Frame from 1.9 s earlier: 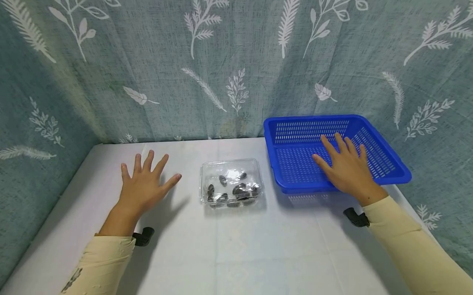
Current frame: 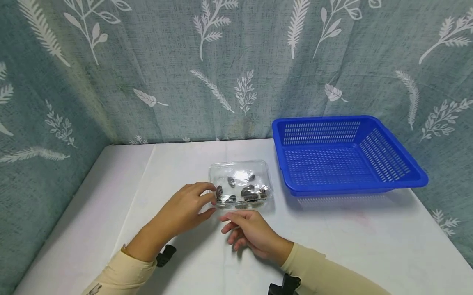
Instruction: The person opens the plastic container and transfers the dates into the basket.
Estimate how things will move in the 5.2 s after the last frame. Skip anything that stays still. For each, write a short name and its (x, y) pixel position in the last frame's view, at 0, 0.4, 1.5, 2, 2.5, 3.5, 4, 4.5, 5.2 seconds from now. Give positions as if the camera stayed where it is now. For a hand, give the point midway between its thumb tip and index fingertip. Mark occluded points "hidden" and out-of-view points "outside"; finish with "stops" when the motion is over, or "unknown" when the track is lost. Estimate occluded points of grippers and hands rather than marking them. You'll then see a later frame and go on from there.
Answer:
left hand: (208, 207) (205, 206) (203, 203) (202, 202) (203, 202) (245, 192) (248, 197) (234, 175) (201, 154)
right hand: (217, 217) (219, 209) (221, 207) (221, 207) (222, 208) (246, 202) (245, 208) (244, 208) (241, 212)

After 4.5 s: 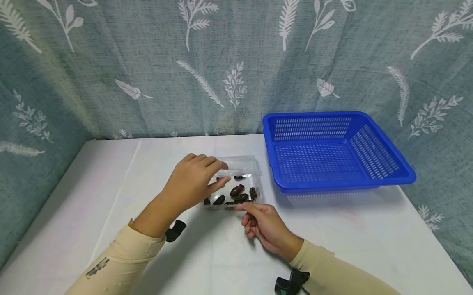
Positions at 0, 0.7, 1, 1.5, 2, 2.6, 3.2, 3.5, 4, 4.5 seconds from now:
dark brown date: (219, 201) (219, 201) (219, 201) (219, 201) (219, 201) (219, 201) (211, 203) (211, 204) (213, 198) (234, 179)
left hand: (221, 172) (188, 150) (191, 162) (193, 171) stops
right hand: (232, 206) (230, 211) (229, 211) (225, 221) (212, 201) (207, 202) (209, 205) (209, 207) (210, 200) (235, 180)

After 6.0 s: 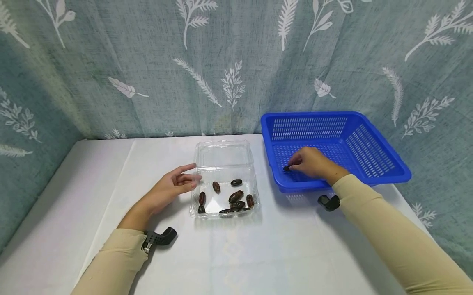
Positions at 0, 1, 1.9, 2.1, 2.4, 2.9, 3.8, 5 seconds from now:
dark brown date: (202, 198) (202, 198) (202, 198) (202, 198) (202, 198) (202, 198) (211, 195) (289, 155)
right hand: (282, 166) (270, 154) (210, 187) (202, 190) (197, 193) (196, 198) (203, 198) (281, 157)

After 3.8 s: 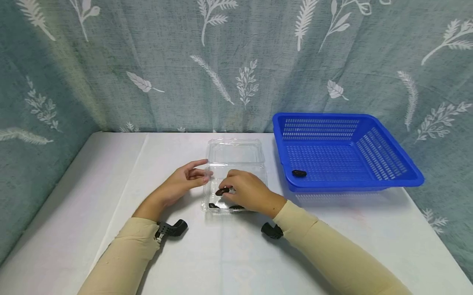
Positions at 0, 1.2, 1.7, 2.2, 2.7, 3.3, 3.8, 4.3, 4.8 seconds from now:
dark brown date: (222, 191) (301, 154) (301, 154) (298, 164) stops
right hand: (215, 193) (293, 156) (293, 157) (291, 165) (291, 166) (288, 152) (256, 165) (222, 186) (209, 199)

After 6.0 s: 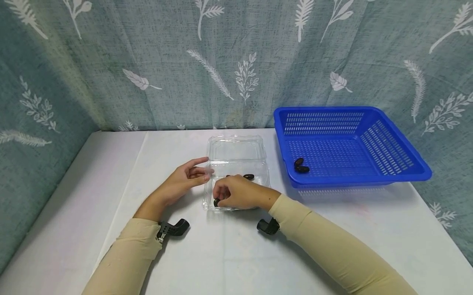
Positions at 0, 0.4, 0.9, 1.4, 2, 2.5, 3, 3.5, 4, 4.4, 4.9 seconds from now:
dark brown date: (217, 202) (222, 192) (252, 168) (289, 150) (299, 155) (297, 163) (294, 164) stops
right hand: (212, 202) (217, 191) (245, 166) (282, 148) (294, 153) (293, 159) (293, 158) (280, 145) (244, 166) (229, 175) (222, 179)

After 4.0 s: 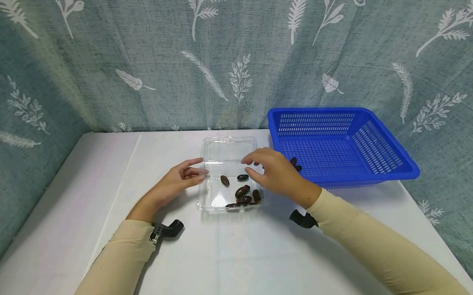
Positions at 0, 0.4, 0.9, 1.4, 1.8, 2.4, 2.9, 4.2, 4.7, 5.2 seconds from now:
dark brown date: (225, 180) (225, 180) (225, 180) (226, 180) (227, 181) (226, 177) (243, 159) (301, 155) (301, 161) (300, 160)
right hand: (238, 166) (224, 175) (217, 179) (217, 181) (218, 183) (218, 179) (237, 161) (294, 154) (294, 159) (293, 159)

